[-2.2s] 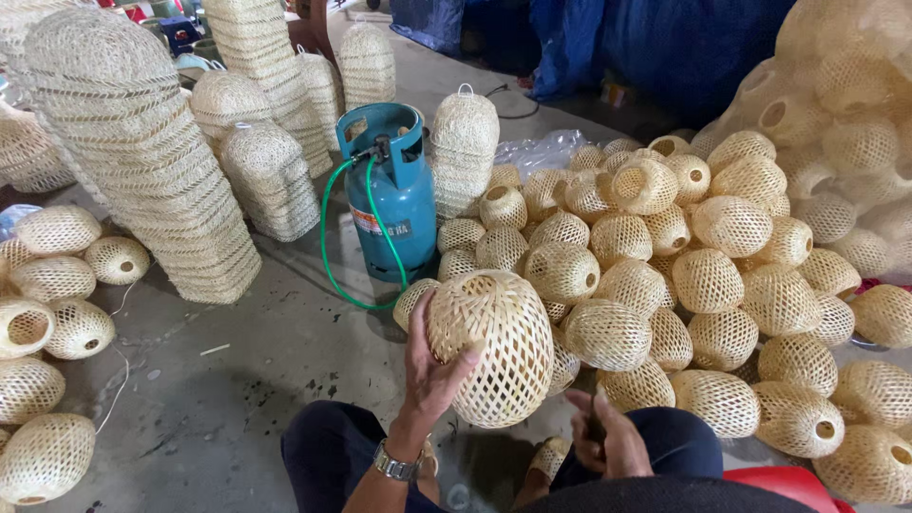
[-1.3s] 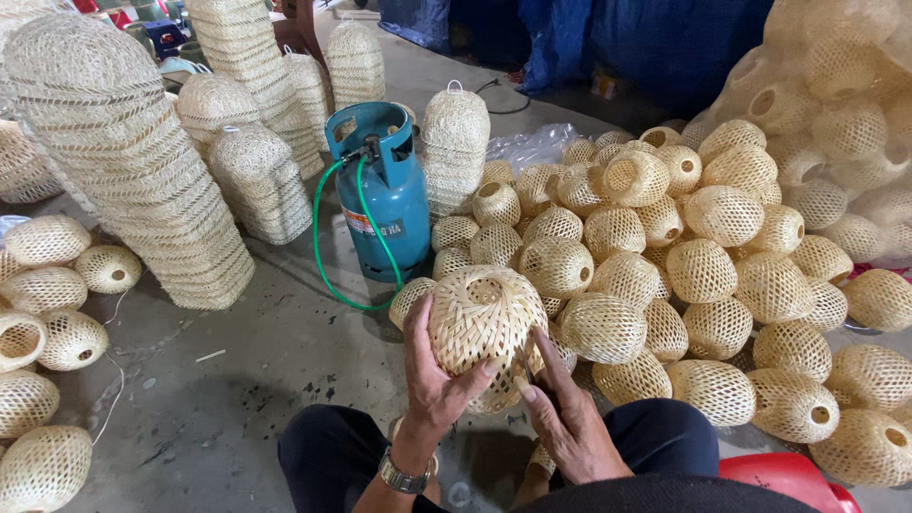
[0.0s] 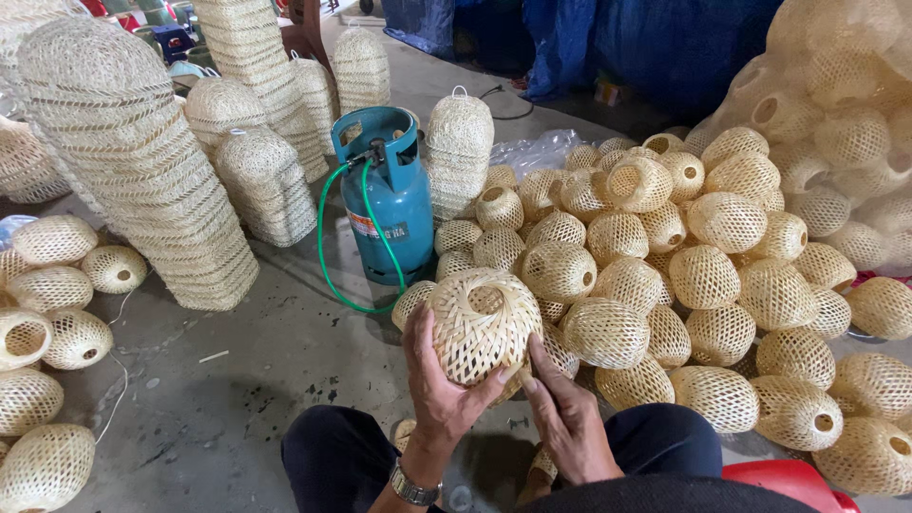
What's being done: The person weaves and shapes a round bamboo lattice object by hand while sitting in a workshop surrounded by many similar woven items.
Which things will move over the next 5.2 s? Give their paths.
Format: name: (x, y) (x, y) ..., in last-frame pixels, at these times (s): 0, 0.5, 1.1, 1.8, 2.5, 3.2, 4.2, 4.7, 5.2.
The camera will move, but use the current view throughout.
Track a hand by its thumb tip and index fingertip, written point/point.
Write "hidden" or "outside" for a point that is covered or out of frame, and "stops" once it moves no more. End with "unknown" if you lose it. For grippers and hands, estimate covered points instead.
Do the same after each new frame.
left hand: (506, 368)/(426, 309) (501, 370)/(426, 304) (486, 371)/(419, 303) (503, 374)/(423, 311) (497, 374)/(419, 314) (500, 379)/(418, 317) (490, 375)/(416, 312) (496, 379)/(419, 315) (499, 379)/(417, 318)
right hand: (527, 385)/(533, 339) (581, 358)/(579, 323) (536, 402)/(541, 345) (530, 388)/(531, 341) (560, 366)/(561, 330) (526, 390)/(531, 334) (555, 373)/(554, 340) (530, 394)/(538, 342) (522, 391)/(523, 343)

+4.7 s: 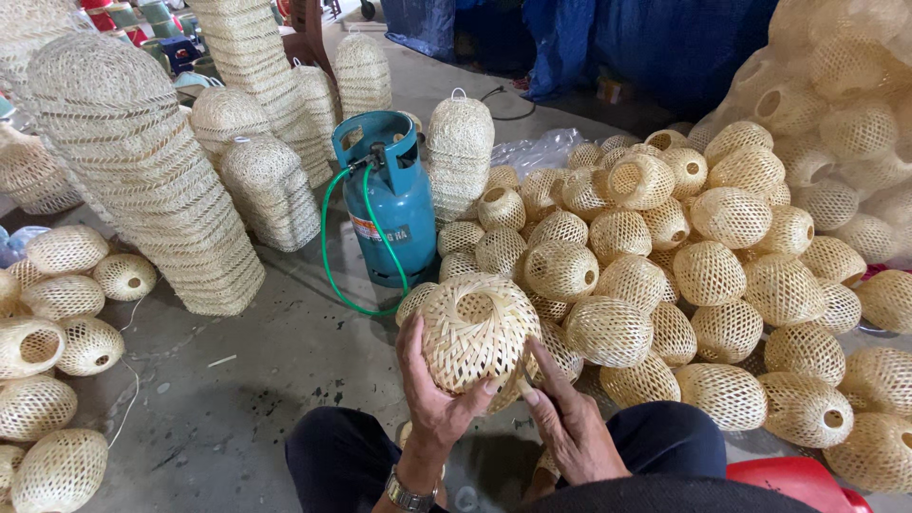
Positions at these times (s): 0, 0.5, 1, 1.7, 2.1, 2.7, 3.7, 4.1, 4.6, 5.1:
round woven bamboo lampshade: (480, 339) (476, 336) (483, 350) (496, 369) (501, 373) (506, 379) (486, 337) (478, 325) (470, 335) (494, 364)
knife with wooden handle: hidden hidden hidden (627, 396) (628, 394) hidden hidden hidden hidden (597, 432)
left hand: (495, 379)/(416, 317) (497, 379)/(415, 320) (493, 380)/(425, 306) (493, 375)/(456, 297) (497, 375)/(464, 299) (496, 381)/(477, 301) (485, 354)/(430, 284) (498, 366)/(421, 300) (483, 359)/(407, 302) (463, 365)/(430, 299)
right hand: (529, 394)/(537, 342) (520, 391)/(521, 343) (583, 361)/(577, 327) (560, 404)/(533, 335) (558, 402)/(527, 337) (576, 353)/(558, 322) (552, 389)/(557, 345) (530, 380)/(534, 331) (554, 351)/(557, 319) (567, 361)/(565, 332)

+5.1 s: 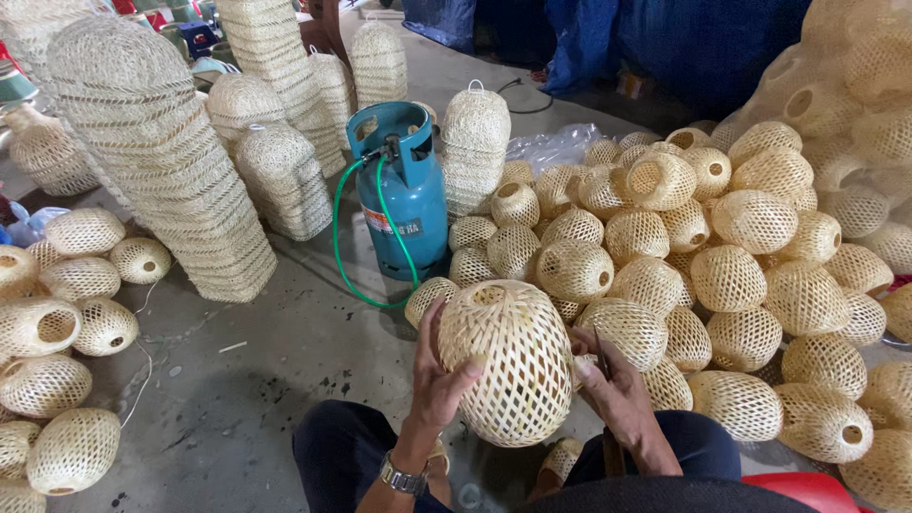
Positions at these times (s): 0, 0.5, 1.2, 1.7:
round woven bamboo lampshade: (506, 362) (503, 344) stops
knife with wooden handle: (608, 435) (602, 438) (580, 392) (571, 398)
left hand: (475, 362)/(444, 294) (524, 387)/(448, 302) (528, 393)/(455, 317) (533, 397)/(456, 328)
right hand: (581, 361)/(579, 332) (573, 359)/(573, 327) (548, 377)/(567, 326) (549, 384)/(569, 329)

